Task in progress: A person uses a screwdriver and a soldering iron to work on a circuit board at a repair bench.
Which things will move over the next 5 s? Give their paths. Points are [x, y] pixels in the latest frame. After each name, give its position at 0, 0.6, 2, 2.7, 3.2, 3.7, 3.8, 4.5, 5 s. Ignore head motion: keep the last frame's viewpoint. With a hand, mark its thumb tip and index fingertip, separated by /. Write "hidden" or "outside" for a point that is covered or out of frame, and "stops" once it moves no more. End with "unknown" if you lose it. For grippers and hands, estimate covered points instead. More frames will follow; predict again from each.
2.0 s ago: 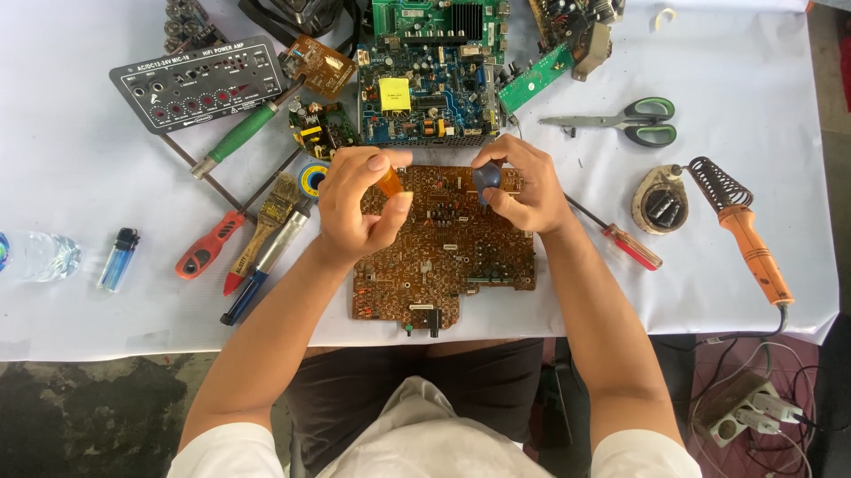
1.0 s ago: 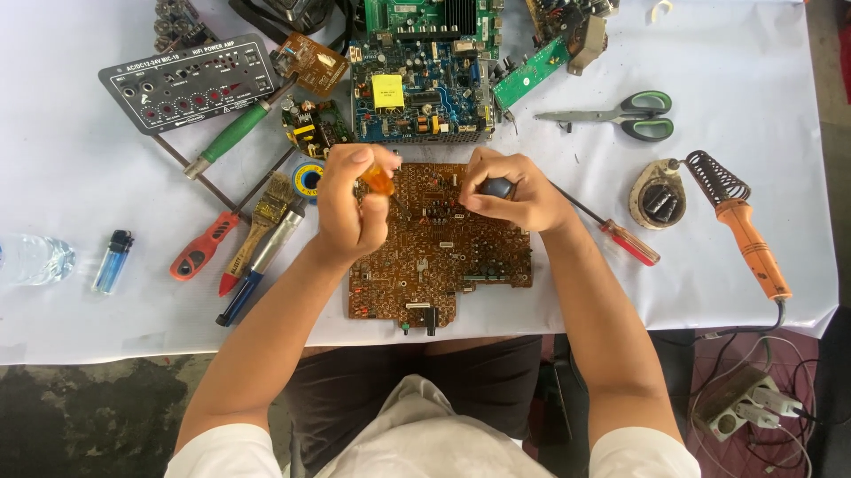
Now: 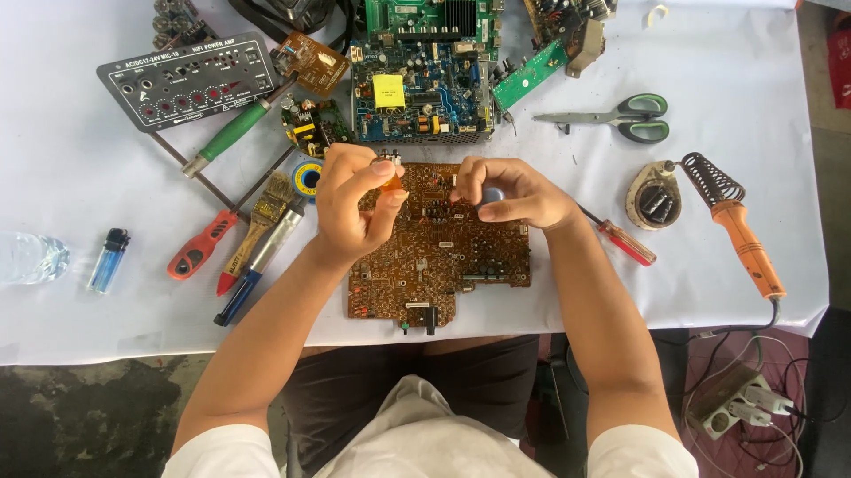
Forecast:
left hand: [394, 191]/[396, 165] [400, 188]/[382, 170] [399, 193]/[367, 160] [373, 200]/[382, 158] [380, 187]/[388, 160] [388, 197]/[389, 169] [395, 199]/[383, 170] [377, 186]/[391, 161] [399, 193]/[394, 170]
right hand: [479, 212]/[471, 205] [486, 200]/[461, 189] [489, 194]/[464, 177] [504, 176]/[457, 166] [485, 195]/[458, 168] [487, 190]/[462, 167] [484, 195]/[466, 177] [474, 199]/[462, 184] [482, 194]/[463, 183]

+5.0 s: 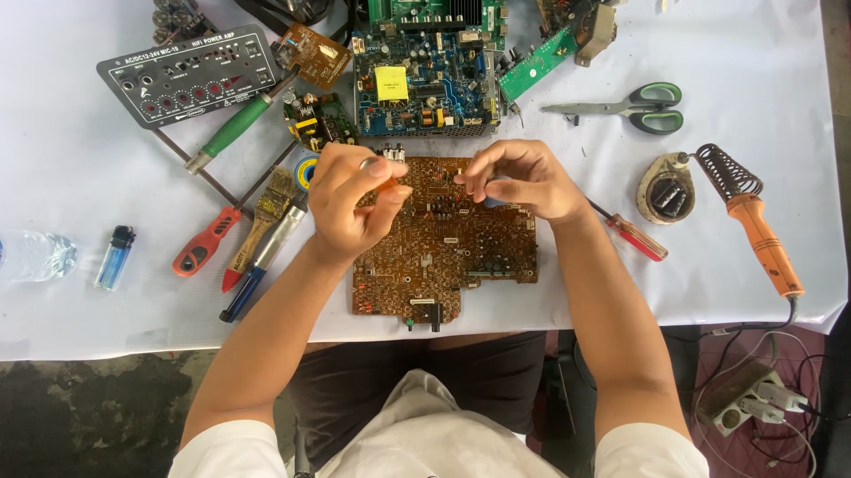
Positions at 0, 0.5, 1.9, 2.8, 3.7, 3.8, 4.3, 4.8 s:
left hand: [401, 190]/[395, 166] [411, 191]/[393, 159] [399, 186]/[378, 154] [393, 199]/[373, 166] [381, 194]/[374, 163] [379, 195]/[369, 163] [387, 202]/[382, 173] [403, 199]/[388, 175]
right hand: [486, 189]/[467, 178] [476, 180]/[476, 178] [478, 203]/[478, 194] [490, 178]/[496, 202] [511, 188]/[477, 202] [511, 189]/[479, 202] [511, 188]/[478, 201] [489, 198]/[485, 193]

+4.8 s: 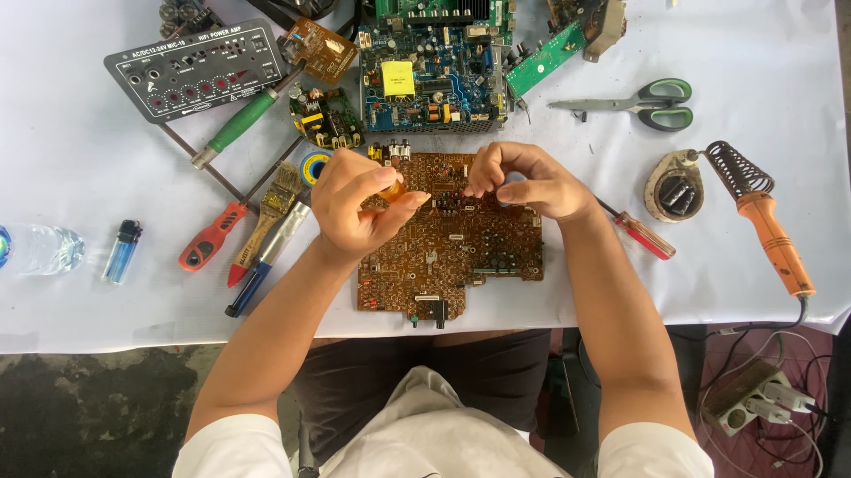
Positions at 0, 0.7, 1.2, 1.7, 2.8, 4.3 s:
left hand: [411, 195]/[396, 171] [394, 200]/[404, 171] [385, 197]/[400, 162] [403, 198]/[400, 173] [399, 188]/[409, 166] [413, 192]/[403, 168]
right hand: [496, 195]/[493, 190] [505, 196]/[482, 185] [504, 192]/[473, 169] [509, 176]/[476, 176] [500, 183]/[490, 200] [499, 189]/[494, 203]

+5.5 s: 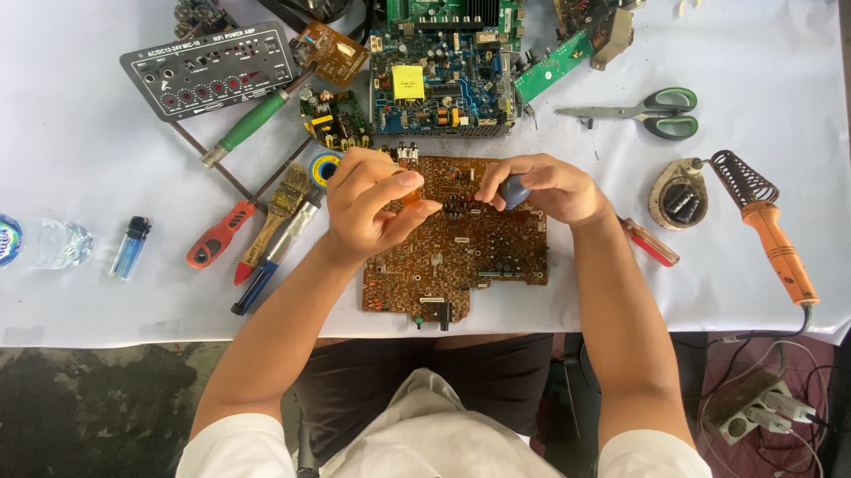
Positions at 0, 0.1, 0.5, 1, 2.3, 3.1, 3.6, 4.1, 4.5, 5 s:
orange-handled screwdriver: [410, 194] [410, 189] [411, 193] [404, 189] [390, 193] [380, 187] [374, 175] [376, 172] [364, 161] [377, 171]
blue-gray-handled screwdriver: [512, 191] [515, 194] [519, 193] [525, 188] [513, 169] [531, 135] [479, 164] [455, 175] [460, 179] [473, 166]
left hand: [426, 200]/[422, 176] [413, 195]/[428, 173] [422, 195]/[428, 175] [426, 199]/[418, 171] [417, 191]/[402, 176] [407, 187]/[387, 172] [392, 179]/[374, 160] [398, 180]/[371, 151] [382, 164]/[383, 137] [395, 175]/[402, 162]
right hand: [520, 187]/[490, 203] [521, 193]/[489, 204] [508, 211]/[504, 208] [510, 199]/[497, 205] [516, 169]/[505, 154] [542, 125]/[532, 113] [479, 174]/[467, 147] [451, 188]/[447, 161] [452, 181]/[445, 161] [453, 169]/[466, 151]

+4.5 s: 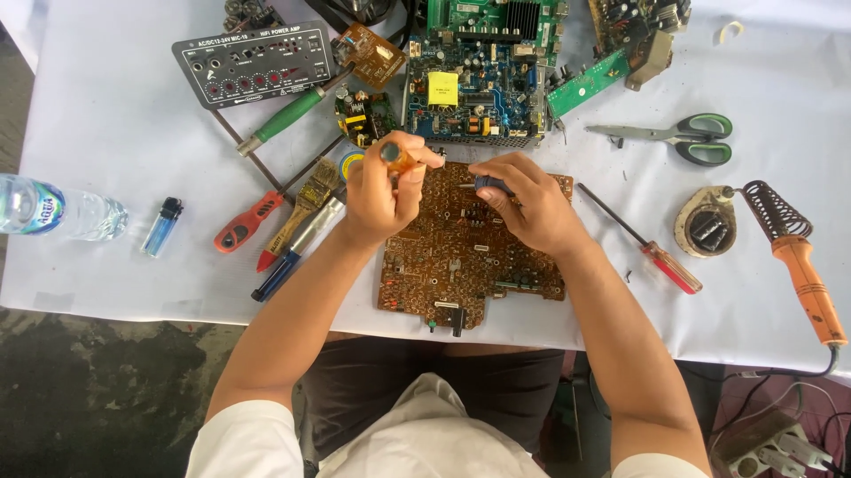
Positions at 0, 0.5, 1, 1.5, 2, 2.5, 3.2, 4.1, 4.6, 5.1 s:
orange-handled screwdriver: [399, 159] [409, 170] [393, 180] [377, 183] [383, 183] [386, 183] stops
blue-gray-handled screwdriver: [488, 185] [502, 173] [498, 176] stops
left hand: [415, 164]/[419, 138] [426, 176]/[433, 164] [418, 180]/[418, 168] [403, 180]/[405, 165] [404, 185]/[410, 171] [404, 187]/[412, 169] [406, 184]/[414, 166] [408, 190]/[417, 165] stops
right hand: [480, 186]/[475, 166] [481, 175]/[497, 158] [477, 179]/[489, 161] [482, 188]/[503, 159] [483, 182]/[495, 161] [481, 186]/[490, 166] [477, 192]/[487, 175] [477, 192]/[486, 173] [477, 194]/[484, 175] [483, 189]/[493, 170]

